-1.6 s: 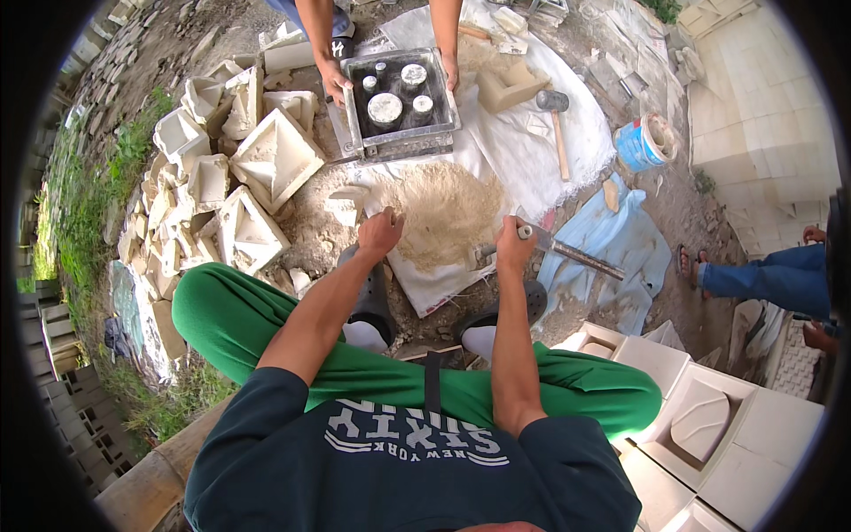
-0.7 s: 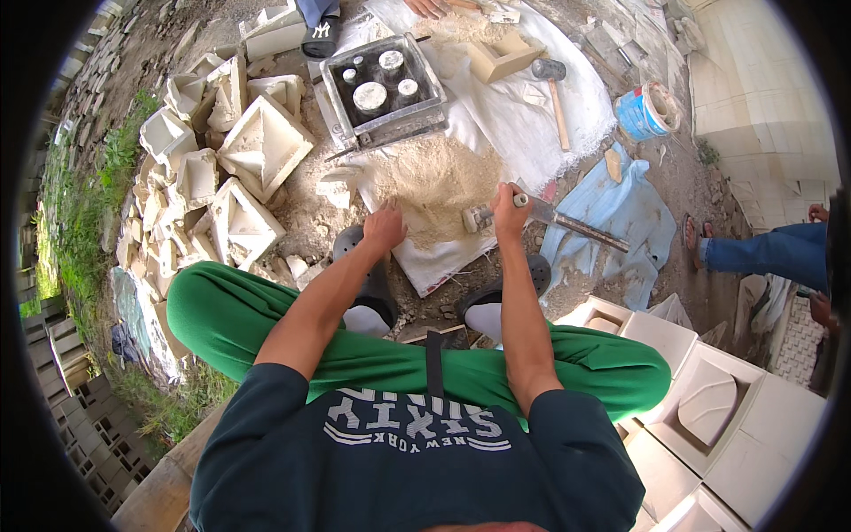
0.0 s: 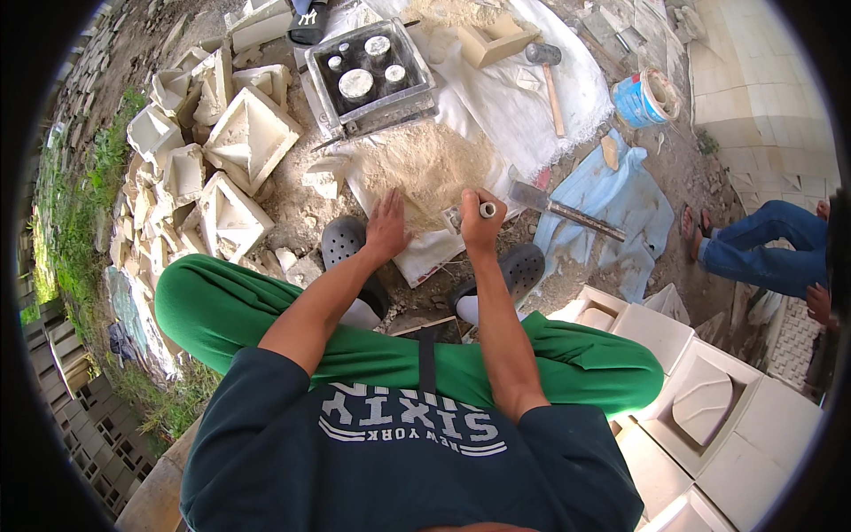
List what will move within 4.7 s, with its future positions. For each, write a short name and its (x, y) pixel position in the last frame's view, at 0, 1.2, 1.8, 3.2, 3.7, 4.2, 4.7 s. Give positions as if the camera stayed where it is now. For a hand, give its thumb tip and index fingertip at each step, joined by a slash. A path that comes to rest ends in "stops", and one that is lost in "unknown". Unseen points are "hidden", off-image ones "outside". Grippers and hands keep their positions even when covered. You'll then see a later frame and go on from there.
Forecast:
metal hand tamper with pipe handle: (469, 215) (467, 172) (434, 150) (393, 167) (396, 176) (389, 174) (404, 168)
left hand: (412, 231)/(399, 195) (409, 208)/(408, 197) (415, 209)/(399, 183) (348, 150)/(347, 149) (351, 153)/(350, 154) (359, 165)/(357, 166) (374, 191)/(370, 174)
right hand: (467, 192)/(473, 213) (475, 146)/(477, 169) (430, 132)/(437, 150) (380, 147)/(393, 166) (385, 158)/(399, 175) (379, 153)/(389, 171) (392, 146)/(403, 164)

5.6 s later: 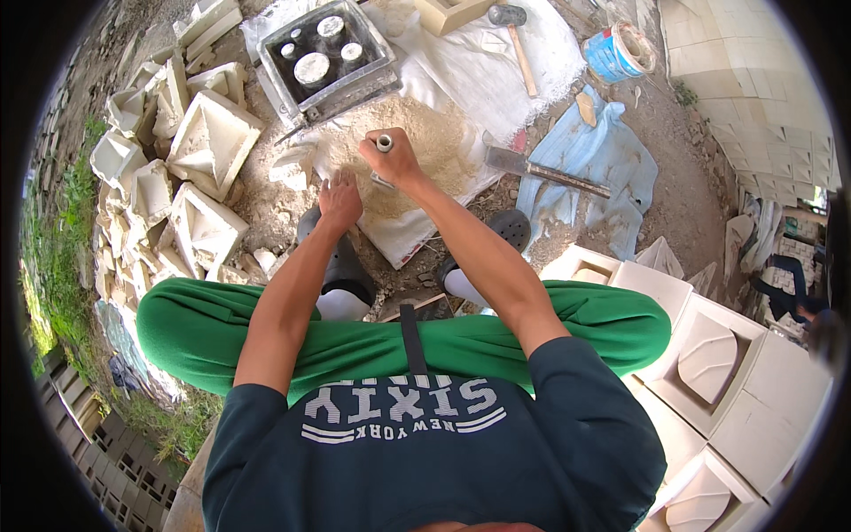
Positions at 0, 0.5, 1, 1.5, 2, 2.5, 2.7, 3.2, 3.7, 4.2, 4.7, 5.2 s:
metal hand tamper with pipe handle: (382, 160) (403, 169) (440, 183) (486, 172) (489, 168) (493, 149) (494, 148) (505, 155) (494, 134) (486, 100) (489, 104) (511, 154)
left hand: (352, 196)/(350, 171) (363, 198)/(361, 176) (395, 223)/(369, 193) (412, 223)/(393, 189) (439, 252)/(453, 231) (441, 256)/(444, 224) (433, 258)/(436, 223) unknown
right hand: (367, 141)/(381, 156) (389, 150)/(401, 166) (439, 156)/(443, 177) (492, 143)/(497, 162) (495, 141)/(496, 160) (494, 130)/(497, 150) (496, 127)/(500, 148) (519, 130)/(516, 150) (497, 108)/(498, 128) (490, 73)/(495, 93) (501, 79)/(504, 99) (543, 127)/(539, 140)

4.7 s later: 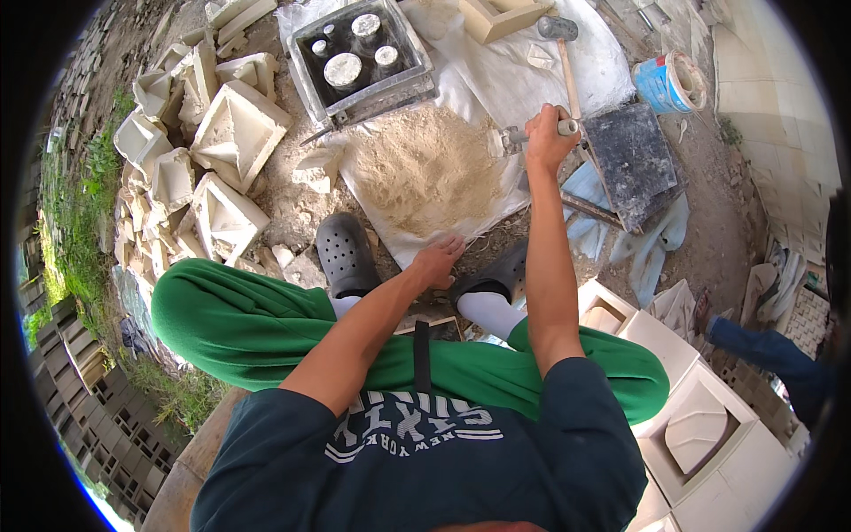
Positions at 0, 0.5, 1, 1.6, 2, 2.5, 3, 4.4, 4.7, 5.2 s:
metal hand tamper with pipe handle: (528, 136) (546, 188) (574, 191) (517, 140) (466, 109) (553, 162) (572, 208) (541, 215) stops
left hand: (451, 280)/(462, 245) (457, 280)/(468, 244) (456, 278)/(467, 242) (460, 280)/(470, 244) (467, 267)/(467, 248) (427, 147)/(421, 116) (456, 141)/(445, 106) (398, 139)/(382, 124) (402, 143)/(379, 127) (381, 136)/(359, 129)
right hand: (545, 106)/(545, 129) (582, 162)/(575, 176) (619, 178)/(607, 196) (533, 104)/(533, 131) (454, 85)/(461, 107) (569, 128)/(569, 151) (559, 208)/(565, 220) (434, 138)/(431, 116) (420, 143)/(417, 126) (430, 108)/(442, 84)

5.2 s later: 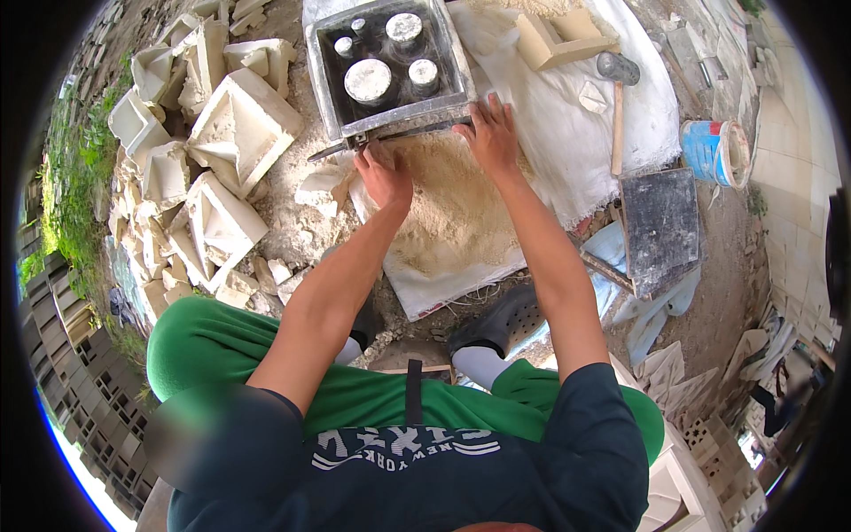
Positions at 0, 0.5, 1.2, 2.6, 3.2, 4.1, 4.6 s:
left hand: (395, 153)/(371, 142) (397, 151)/(376, 130) (412, 159)/(411, 134) (440, 192)/(439, 184) (410, 189)/(408, 189) (424, 210)/(421, 182) (420, 199)/(418, 194)
right hand: (455, 129)/(473, 103) (456, 120)/(477, 100) (444, 183)/(439, 167) (483, 194)/(480, 181) (446, 207)/(457, 177) (445, 216)/(449, 180) (466, 189)/(464, 167)

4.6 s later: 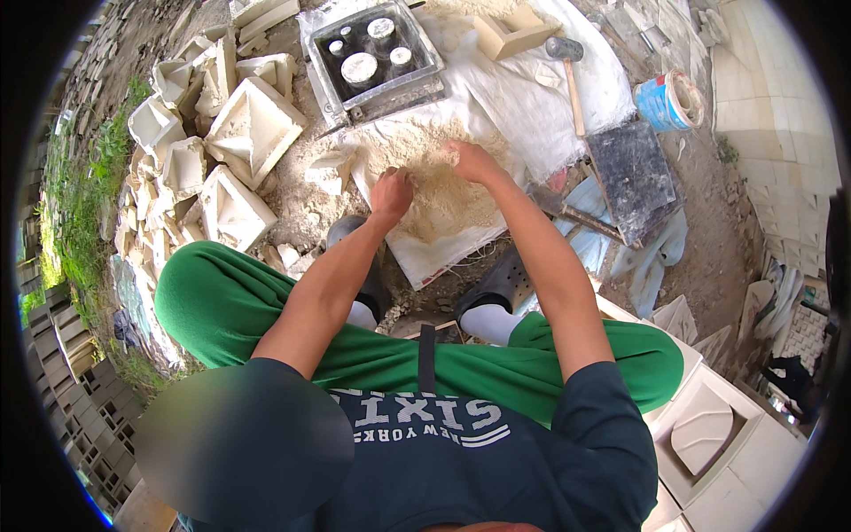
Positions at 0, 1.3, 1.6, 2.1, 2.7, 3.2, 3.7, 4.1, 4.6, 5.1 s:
metal hand tamper with pipe handle: (541, 228) (541, 228) (541, 228) (541, 228) (541, 228) (541, 228) (541, 228) (559, 209) (512, 210) (460, 224)
left hand: (410, 181)/(407, 178) (412, 194)/(412, 192) (405, 197)/(405, 199) (411, 193)/(410, 191) (425, 217)/(437, 194) (422, 220)/(424, 213) (426, 232)/(429, 229) (418, 225)/(420, 222) (416, 231)/(426, 227) (410, 226)/(416, 223)
right hand: (449, 167)/(445, 149) (436, 183)/(437, 179) (435, 185)/(436, 183) (456, 160)/(456, 157) (445, 208)/(448, 202) (539, 190)/(546, 197) (551, 211)/(561, 215) (545, 213)/(553, 216) (505, 178)/(509, 197) (459, 200)/(458, 215)

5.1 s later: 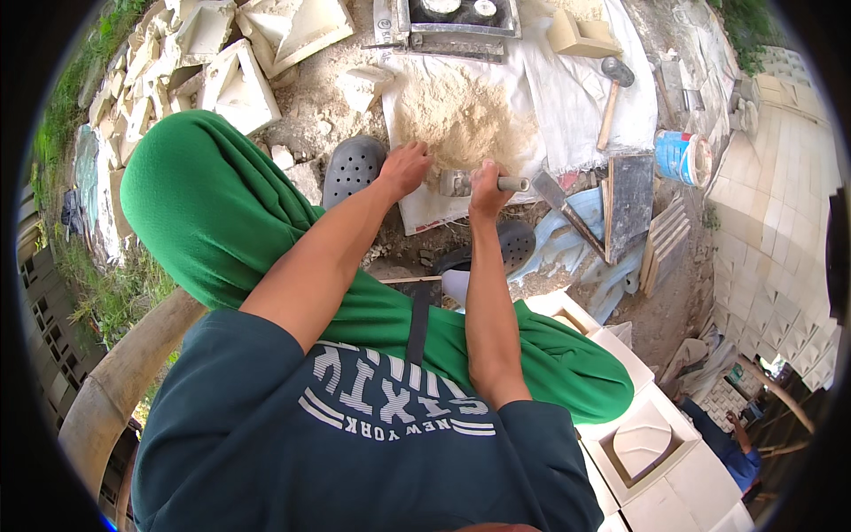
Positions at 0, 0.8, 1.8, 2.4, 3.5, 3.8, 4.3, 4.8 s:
metal hand tamper with pipe handle: (480, 184) (493, 182) (498, 202) (526, 207) (527, 215) (522, 208) (546, 215) (548, 215)
left hand: (420, 169)/(425, 168) (417, 168)/(422, 166) (429, 187)/(434, 179) (430, 188)/(430, 185) (424, 184)/(432, 180) (428, 188)/(435, 186) (442, 175)/(446, 174) (449, 173)/(452, 172)
right hand: (487, 161)/(482, 174) (486, 160)/(484, 179) (512, 180)/(506, 199) (530, 187)/(522, 203) (524, 187)/(516, 205) (514, 178)/(506, 199) (534, 182)/(526, 208) (541, 182)/(533, 215)

